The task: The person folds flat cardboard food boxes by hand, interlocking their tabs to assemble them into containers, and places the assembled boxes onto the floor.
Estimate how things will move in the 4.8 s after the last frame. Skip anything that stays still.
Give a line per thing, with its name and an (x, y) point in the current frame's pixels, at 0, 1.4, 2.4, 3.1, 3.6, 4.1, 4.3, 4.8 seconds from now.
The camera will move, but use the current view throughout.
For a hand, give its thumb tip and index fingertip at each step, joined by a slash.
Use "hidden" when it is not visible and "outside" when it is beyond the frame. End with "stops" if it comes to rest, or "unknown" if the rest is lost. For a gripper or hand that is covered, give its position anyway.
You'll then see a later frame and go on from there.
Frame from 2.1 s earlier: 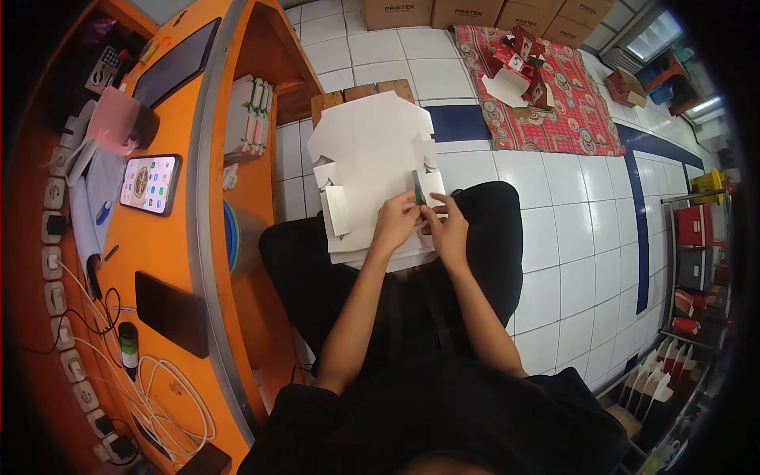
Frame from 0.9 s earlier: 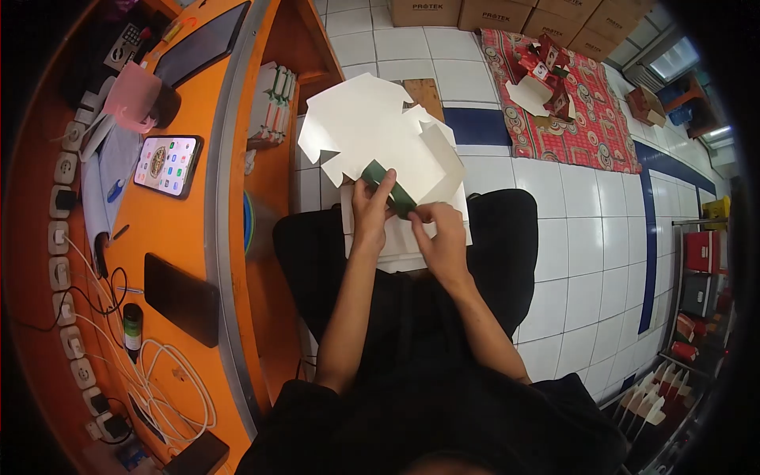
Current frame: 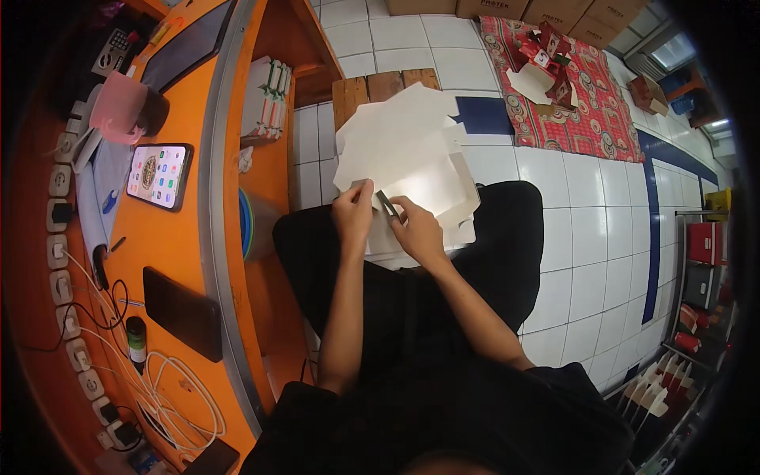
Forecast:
white and red cardboard food box: (404, 164) (416, 181) (411, 199) (407, 196) (563, 61) (526, 91) stops
white and red cardboard food box: hidden (399, 119) (399, 119) (399, 119) (399, 119) (401, 172) stops
left hand: (369, 180)/(369, 186) (376, 195)/(376, 201) (438, 192)/(439, 198) (379, 241)/(370, 233) (363, 210)/(334, 181) (377, 225)/(343, 205) (368, 222)/(347, 198) (384, 215)/(379, 197)
right hand: (395, 220)/(395, 205) (381, 219)/(382, 198) (448, 195)/(452, 199) (440, 237)/(446, 237) (525, 106)/(555, 82) (452, 207)/(473, 182) (454, 207)/(462, 187) (445, 228)/(441, 197)

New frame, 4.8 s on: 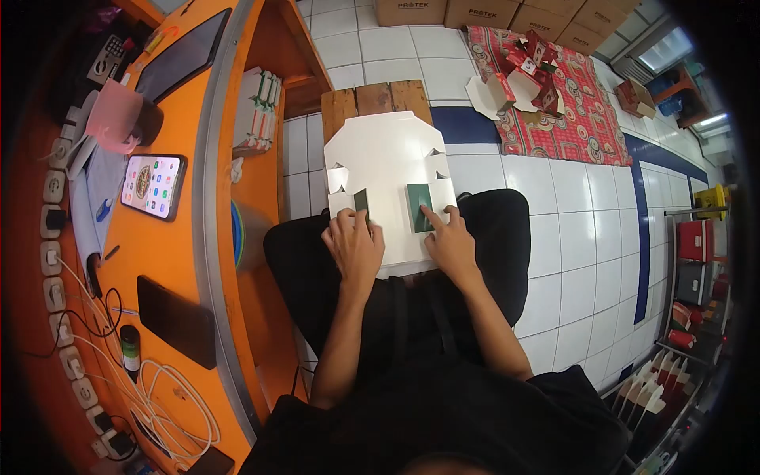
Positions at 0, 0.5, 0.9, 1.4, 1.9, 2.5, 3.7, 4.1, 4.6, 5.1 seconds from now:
white and red cardboard food box: (388, 188) (384, 179) (387, 181) (381, 177) (373, 178) (375, 183) (384, 169) (398, 186) (404, 197) (395, 197)
left hand: (372, 225)/(367, 207) (416, 197)/(419, 197) (429, 218)/(429, 207) (326, 206)/(323, 208) (371, 200)/(366, 199) (383, 199)/(374, 195) (385, 202)/(385, 205) (356, 191)/(352, 192) (369, 221)/(363, 211) (367, 209)/(355, 213)
right hand: (433, 237)/(427, 206) (451, 235)/(456, 219) (437, 219)/(440, 210) (448, 216)/(448, 204) (456, 210)/(462, 195) (417, 422)/(379, 394) (402, 234)/(413, 233) (388, 243)/(389, 231) (377, 235)/(376, 211) (445, 168)/(448, 174)

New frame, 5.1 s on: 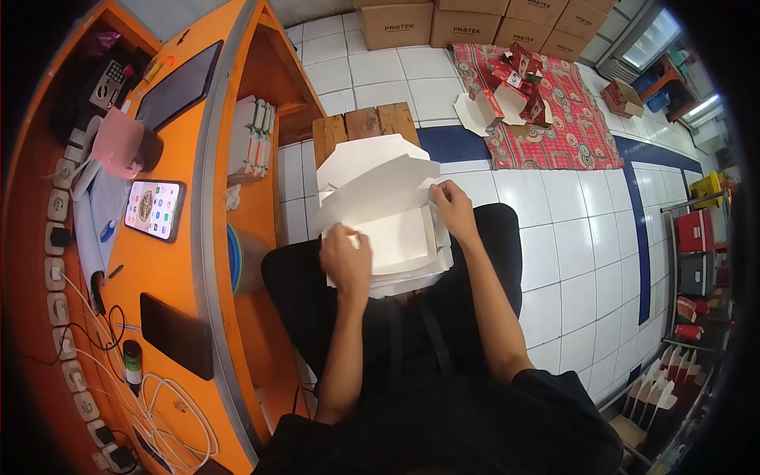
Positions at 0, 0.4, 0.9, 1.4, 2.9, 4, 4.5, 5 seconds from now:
white and red cardboard food box: (382, 217) (376, 219) (374, 219) (415, 186) (534, 80) stops
white and red cardboard food box: (360, 154) (360, 154) (360, 154) (360, 154) (378, 209) (382, 199) (370, 202) (355, 182)
left hand: (357, 230)/(346, 235) (424, 222)/(417, 227) (410, 215)/(415, 219) (381, 209)/(390, 212) (397, 222)/(388, 218) (356, 219)/(352, 208) (366, 227)/(362, 221) (368, 208)/(366, 209)
right hand: (431, 187)/(435, 193) (424, 197)/(429, 203) (418, 209)/(424, 210) (455, 174)/(443, 176) (411, 256)/(420, 227) (436, 233)/(437, 223) (437, 232)/(437, 218) (394, 253)/(397, 248)

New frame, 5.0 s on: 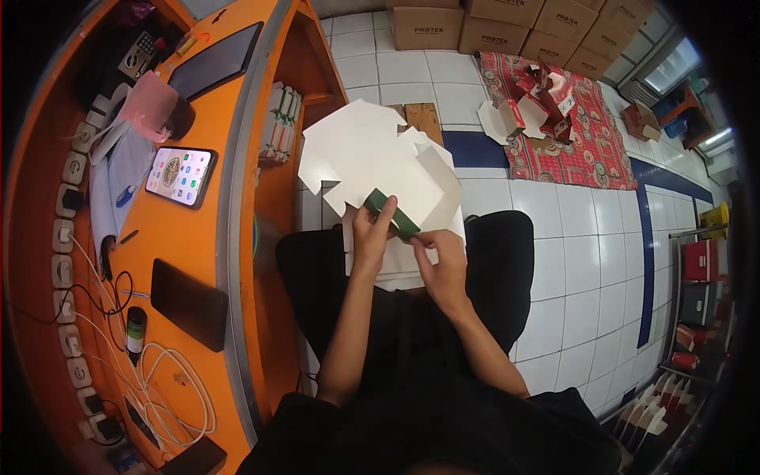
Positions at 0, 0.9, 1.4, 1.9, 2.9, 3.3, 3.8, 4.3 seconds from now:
white and red cardboard food box: (382, 172) (400, 179) (413, 216) (414, 203) (399, 221) (433, 188) (540, 122) (540, 122)
white and red cardboard food box: hidden hidden (395, 153) (395, 153) (395, 153) (395, 153) (401, 202) (399, 201)
left hand: (393, 198)/(390, 200) (368, 197)/(365, 209) (377, 218)/(373, 215) (373, 216)/(371, 220) (427, 216)/(432, 222) (397, 210)/(403, 206) (367, 241)/(340, 227) (372, 252)/(376, 226)
right hand: (415, 244)/(419, 239) (389, 247)/(387, 232) (386, 240)/(384, 220) (377, 240)/(378, 217) (437, 214)/(440, 219) (470, 185)/(460, 184) (442, 236)/(465, 217) (424, 246)/(431, 219)

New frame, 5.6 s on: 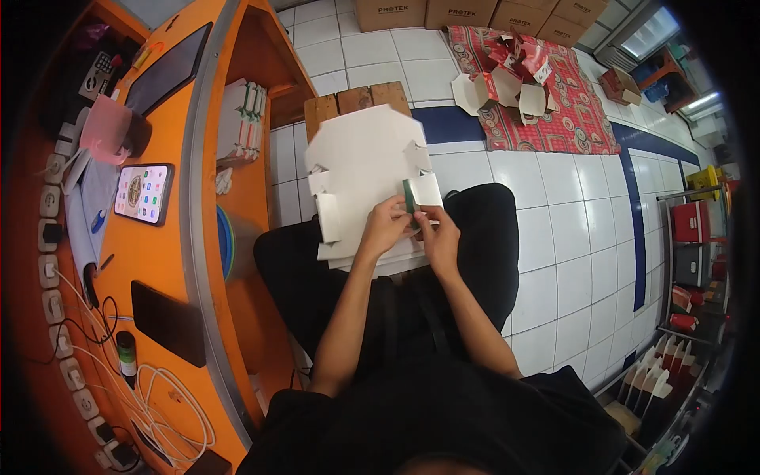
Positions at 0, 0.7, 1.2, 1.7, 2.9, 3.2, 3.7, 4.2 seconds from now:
white and red cardboard food box: (372, 180) (359, 180) (348, 176) (339, 165) (372, 189) (387, 204) (384, 197) (382, 194)
left hand: (408, 210)/(405, 195) (338, 203)/(348, 201) (358, 205)/(351, 201) (367, 197)/(361, 192) (337, 202)/(338, 205) (350, 211)/(346, 209) (361, 209)/(351, 210) (410, 203)/(411, 209)
right hand: (414, 215)/(418, 209) (431, 211)/(429, 196) (427, 207)/(435, 183) (389, 222)/(396, 221) (358, 236)/(356, 219) (355, 233)/(354, 210) (433, 178)/(439, 184) (421, 188)/(423, 194)

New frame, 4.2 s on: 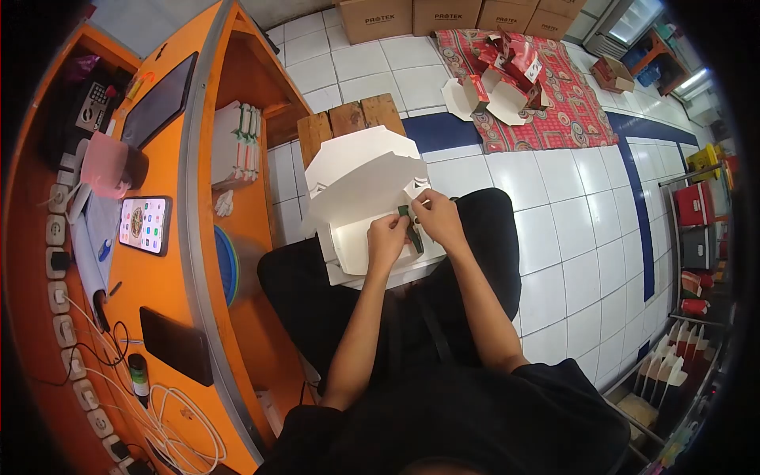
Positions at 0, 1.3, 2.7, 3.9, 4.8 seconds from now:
white and red cardboard food box: (370, 214) (435, 81) stops
white and red cardboard food box: (350, 148) (363, 204) (362, 195) (351, 197) (337, 182)
left hand: (406, 216)/(407, 221) (345, 247)/(319, 229) (396, 208)/(401, 209) (329, 214)/(343, 212) (353, 208)/(352, 207)
right hand: (415, 200)/(417, 206) (419, 228)/(431, 198) (422, 234)/(423, 221) (430, 222)/(426, 207) (380, 242)/(389, 242)

